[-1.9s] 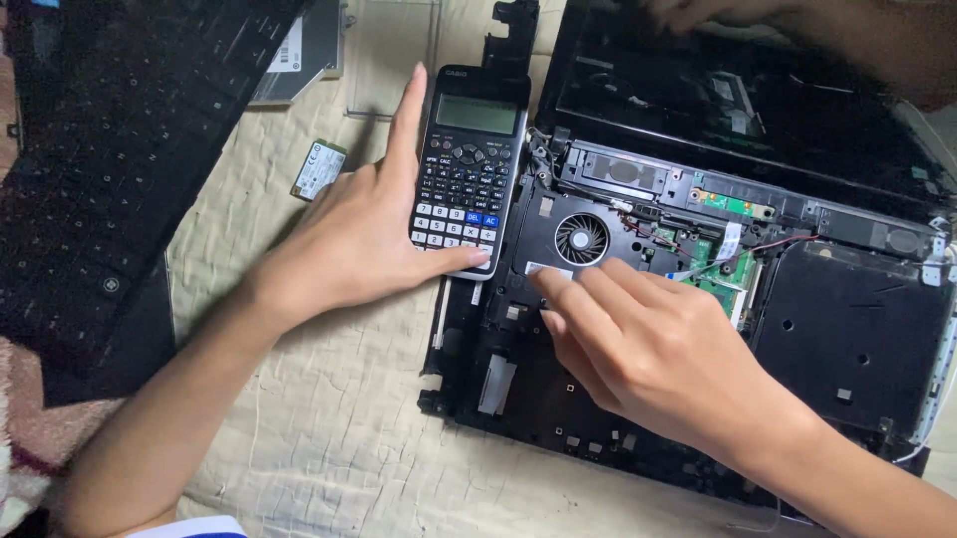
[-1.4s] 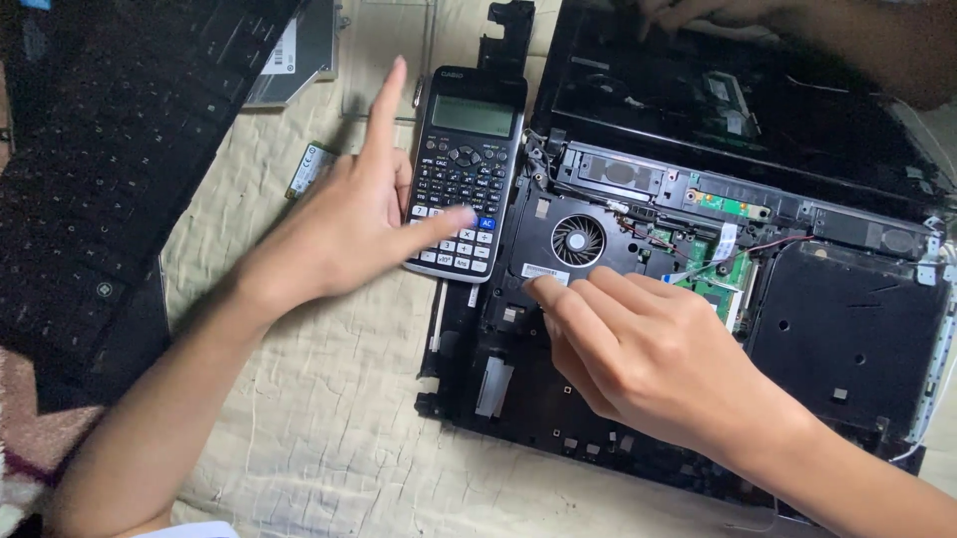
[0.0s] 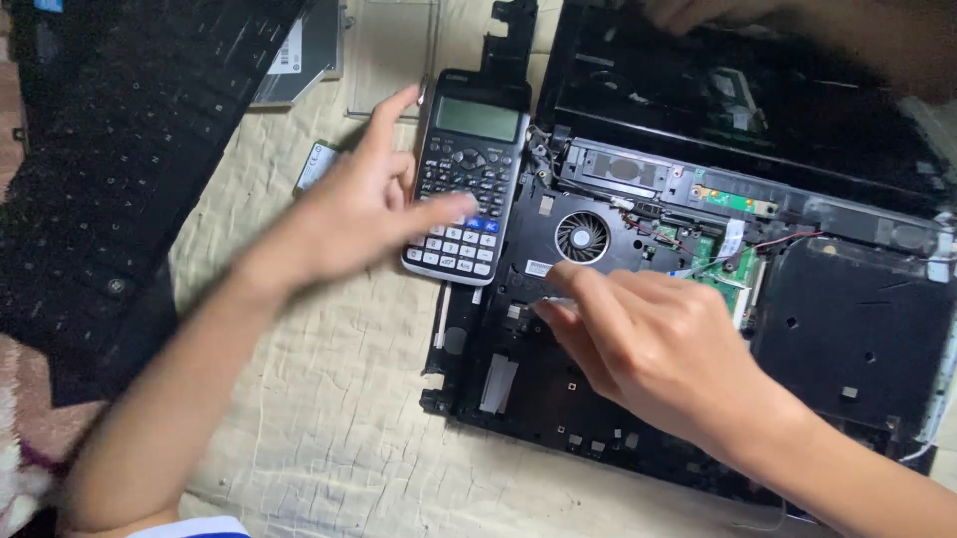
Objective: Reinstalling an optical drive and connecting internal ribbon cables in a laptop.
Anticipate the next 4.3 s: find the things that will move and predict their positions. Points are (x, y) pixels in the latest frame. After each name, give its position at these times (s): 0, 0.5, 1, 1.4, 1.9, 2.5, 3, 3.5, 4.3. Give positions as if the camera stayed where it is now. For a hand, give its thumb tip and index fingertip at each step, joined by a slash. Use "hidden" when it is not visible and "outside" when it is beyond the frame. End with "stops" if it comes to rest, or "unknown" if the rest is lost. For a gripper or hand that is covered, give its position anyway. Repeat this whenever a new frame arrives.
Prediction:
left hand: (471, 203)/(403, 73) (411, 230)/(429, 100) (406, 264)/(428, 86) (430, 251)/(418, 77) (481, 228)/(399, 66) (429, 230)/(417, 88) (401, 260)/(421, 96) (466, 256)/(405, 75) (470, 202)/(404, 80)
right hand: (558, 298)/(561, 269) (570, 292)/(566, 259) (559, 297)/(558, 283) (560, 299)/(557, 281) (571, 319)/(566, 302) (567, 292)/(564, 277) (570, 318)/(556, 293) (553, 324)/(554, 291) (561, 312)/(565, 294)

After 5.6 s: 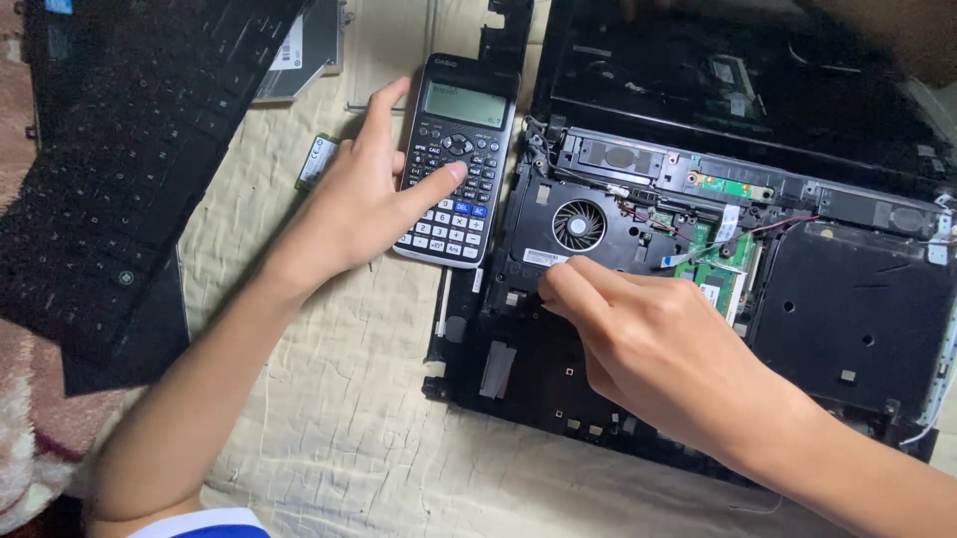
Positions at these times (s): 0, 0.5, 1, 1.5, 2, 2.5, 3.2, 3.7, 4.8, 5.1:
left hand: (446, 172)/(407, 77) (544, 324)/(560, 290) (545, 290)/(563, 289) (567, 307)/(576, 298) (556, 327)/(559, 309) (543, 315)/(556, 312) (547, 295)/(559, 333) (557, 304)/(565, 331) (554, 331)/(573, 271) (565, 337)/(574, 281)
right hand: (601, 321)/(567, 297) (540, 286)/(595, 291) (542, 285)/(605, 304) (564, 307)/(610, 315) (554, 297)/(589, 290) (538, 294)/(574, 314) (553, 309)/(567, 329) (561, 309)/(570, 309) (558, 295)/(562, 254) (549, 300)/(524, 202)

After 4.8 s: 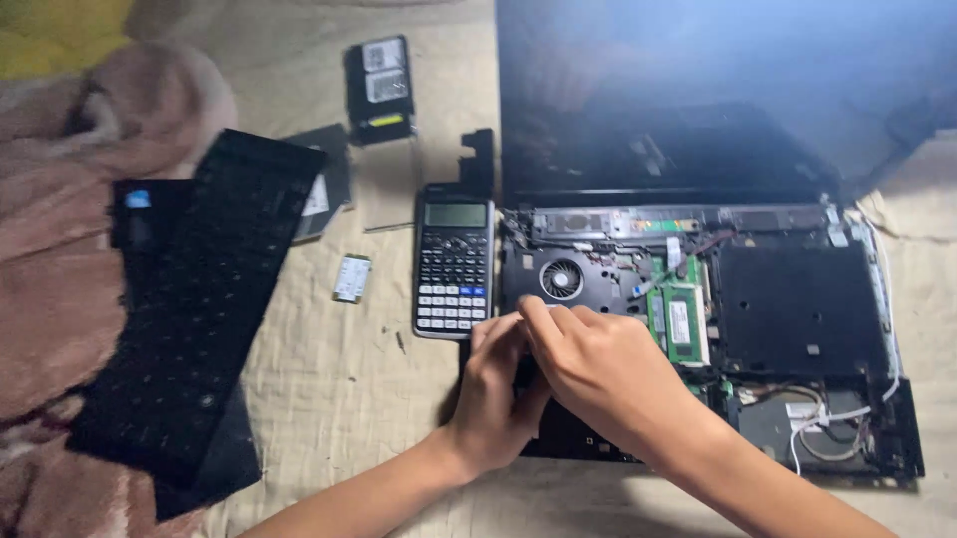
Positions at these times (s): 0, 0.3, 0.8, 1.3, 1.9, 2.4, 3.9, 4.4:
left hand: (548, 376)/(550, 323) (558, 379)/(554, 332) (536, 352)/(541, 340) (546, 332)/(554, 334) (445, 284)/(481, 271) (512, 287)/(548, 302) (540, 363)/(547, 344) (527, 355)/(550, 334)
right hand: (543, 344)/(539, 311) (537, 349)/(503, 278) (532, 337)/(515, 281) (527, 341)/(548, 306) (541, 335)/(563, 335) (567, 368)/(554, 350) (563, 338)/(556, 330) (542, 357)/(515, 335)

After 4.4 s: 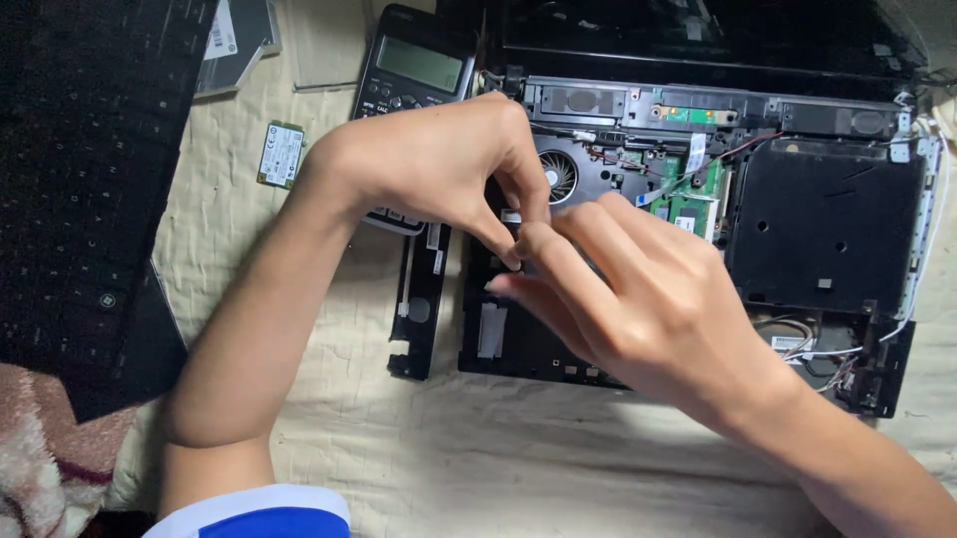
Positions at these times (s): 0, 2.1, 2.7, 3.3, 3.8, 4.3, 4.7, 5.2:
left hand: (512, 253)/(541, 230) (515, 279)/(534, 250) (518, 281)/(534, 255) (508, 287)/(525, 261) (504, 279)/(519, 262) (506, 283)/(522, 263) (506, 282)/(520, 260) (507, 284)/(509, 235)

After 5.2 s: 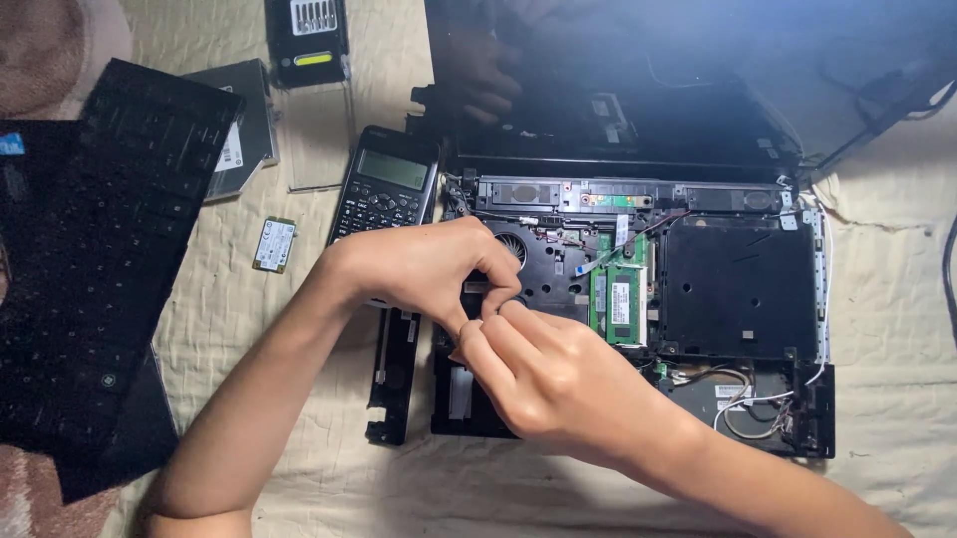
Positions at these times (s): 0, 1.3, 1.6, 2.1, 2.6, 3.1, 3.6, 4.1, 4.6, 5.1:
left hand: (471, 351)/(469, 309) (485, 332)/(490, 321) (484, 337)/(490, 328) (484, 336)/(496, 323) (483, 337)/(496, 318) (464, 336)/(504, 313) (459, 335)/(504, 314) (466, 339)/(498, 319) (472, 341)/(500, 320) (495, 352)/(506, 311)
right hand: (484, 354)/(472, 337) (501, 359)/(469, 320) (492, 361)/(458, 323) (483, 324)/(498, 325) (463, 314)/(506, 331) (462, 313)/(505, 343) (468, 317)/(507, 349) (474, 332)/(497, 345) (474, 335)/(499, 349) (487, 338)/(507, 336)

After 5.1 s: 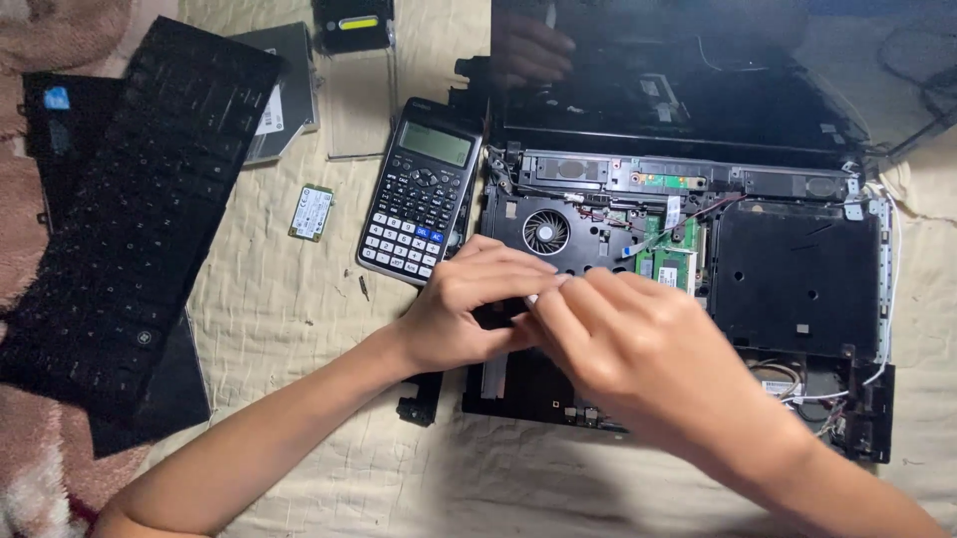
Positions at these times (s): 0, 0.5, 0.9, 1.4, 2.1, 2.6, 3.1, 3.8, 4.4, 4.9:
small silver precision screwdriver: (532, 300) (553, 283) (536, 313) hidden hidden hidden hidden hidden hidden hidden
left hand: (540, 333)/(556, 291) (533, 309)/(552, 289) (510, 317)/(545, 296) (503, 341)/(530, 320) (513, 308)/(544, 309) (521, 311)/(539, 306) (513, 307)/(543, 306) (528, 298)/(545, 306) (513, 303)/(557, 301) (519, 305)/(540, 300)
right hand: (540, 318)/(563, 317) (581, 326)/(553, 296) (568, 326)/(552, 306) (586, 352)/(555, 324) (571, 351)/(560, 331) (529, 321)/(568, 308) (517, 318)/(571, 340) (574, 295)/(583, 299) (570, 331)/(569, 325) (538, 308)/(587, 305)

